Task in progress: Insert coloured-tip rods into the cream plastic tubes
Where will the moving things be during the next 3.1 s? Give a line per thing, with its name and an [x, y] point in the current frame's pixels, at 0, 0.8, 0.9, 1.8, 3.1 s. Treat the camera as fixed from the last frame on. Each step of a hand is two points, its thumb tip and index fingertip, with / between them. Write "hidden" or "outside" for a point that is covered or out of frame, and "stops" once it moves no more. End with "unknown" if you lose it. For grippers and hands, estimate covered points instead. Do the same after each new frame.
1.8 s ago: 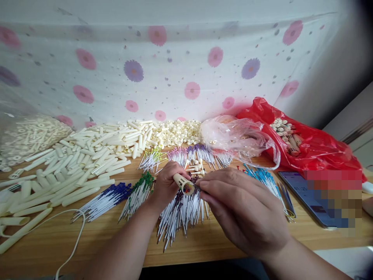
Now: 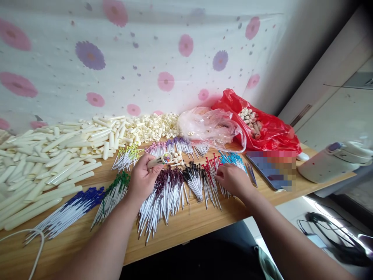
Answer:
cream slotted plastic tube: [159, 161] [140, 162] [133, 160] [152, 174] [160, 164]
red-tipped white rod: hidden [163, 169] [157, 167] [171, 176] [172, 163]
left hand: [161, 163]/[156, 168] [161, 163]/[161, 165] [157, 162]/[159, 165] [163, 165]/[164, 171] [154, 167]/[160, 164]
right hand: [218, 175]/[220, 177] [164, 173]/[169, 177] [163, 178]/[167, 182] [202, 185]/[194, 181] [181, 165]/[172, 162]

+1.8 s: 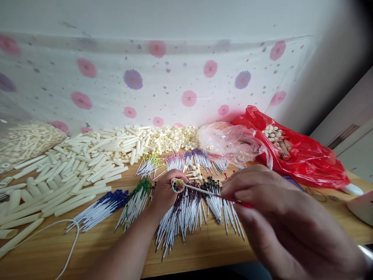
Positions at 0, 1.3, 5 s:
cream slotted plastic tube: [177, 185] [185, 176] [172, 159]
red-tipped white rod: [216, 194] [200, 178] hidden
white lidded flask: [363, 208] [363, 208] outside
left hand: [189, 177]/[187, 184] [181, 179]/[184, 176] [165, 167]/[176, 170]
right hand: [245, 209]/[245, 205] [208, 181]/[202, 177] outside

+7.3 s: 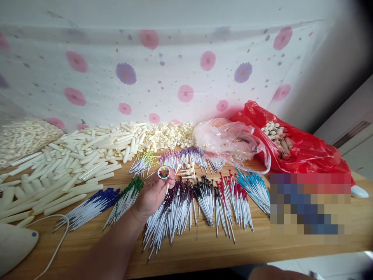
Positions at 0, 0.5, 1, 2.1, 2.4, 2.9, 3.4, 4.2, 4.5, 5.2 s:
cream slotted plastic tube: [164, 174] [163, 180] [168, 179] [166, 178] [165, 175] [164, 181] [166, 183] [170, 181] [172, 181] [170, 174]
light-blue-tipped white rod: hidden hidden hidden [224, 176] [180, 171] [183, 175] [196, 194] [180, 183] [184, 182] [182, 175]
left hand: [160, 179]/[170, 179] [175, 178]/[167, 185] [177, 179]/[169, 186] [179, 180]/[178, 184] [180, 180]/[182, 183] [180, 180]/[181, 185] [175, 173]/[174, 180] [175, 175]/[173, 180] [177, 180]/[173, 178] [166, 178]/[168, 173]

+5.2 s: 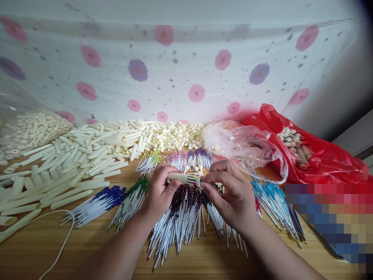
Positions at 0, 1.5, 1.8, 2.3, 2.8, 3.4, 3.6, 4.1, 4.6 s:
cream slotted plastic tube: [183, 178] [161, 170] [162, 170] [165, 170] [187, 181] [188, 185] [190, 185] [192, 183] [196, 182]
cream plunger cap: hidden hidden [176, 188] [178, 194] [225, 183] [211, 190] [210, 189] [208, 182] [212, 171]
left hand: [180, 182]/[180, 176] [167, 169]/[177, 178] [170, 170]/[179, 180] [174, 173]/[183, 181] [186, 180]/[184, 184] [187, 183]/[185, 187] [189, 183]/[186, 186] [193, 188]/[187, 187] [197, 189]/[197, 189]
right hand: [205, 182]/[204, 184] [215, 227]/[203, 220] [183, 188]/[178, 185] [186, 195]/[180, 194] [226, 192]/[234, 179] [211, 200]/[211, 190] [209, 199]/[211, 187] [215, 186]/[209, 180] [216, 177]/[211, 166]

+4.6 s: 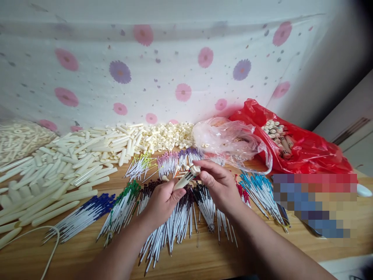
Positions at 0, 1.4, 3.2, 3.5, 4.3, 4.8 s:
cream slotted plastic tube: [182, 182] [251, 152] hidden hidden hidden hidden
cream plunger cap: [195, 170] [281, 146] hidden hidden hidden hidden
left hand: [184, 189]/[186, 189] [183, 189]/[182, 193] [178, 182]/[176, 187] [179, 186]/[177, 188] [153, 167]/[149, 168] [139, 162]/[138, 165]
right hand: [199, 175]/[194, 164] [280, 148]/[278, 141] [253, 114]/[254, 113] [322, 160]/[319, 158] [263, 204]/[258, 202] [203, 163]/[198, 167]

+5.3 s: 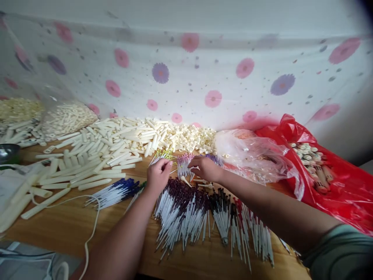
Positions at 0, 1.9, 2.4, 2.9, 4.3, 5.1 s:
plain cream plastic tube: hidden hidden hidden hidden [134, 150] [173, 172]

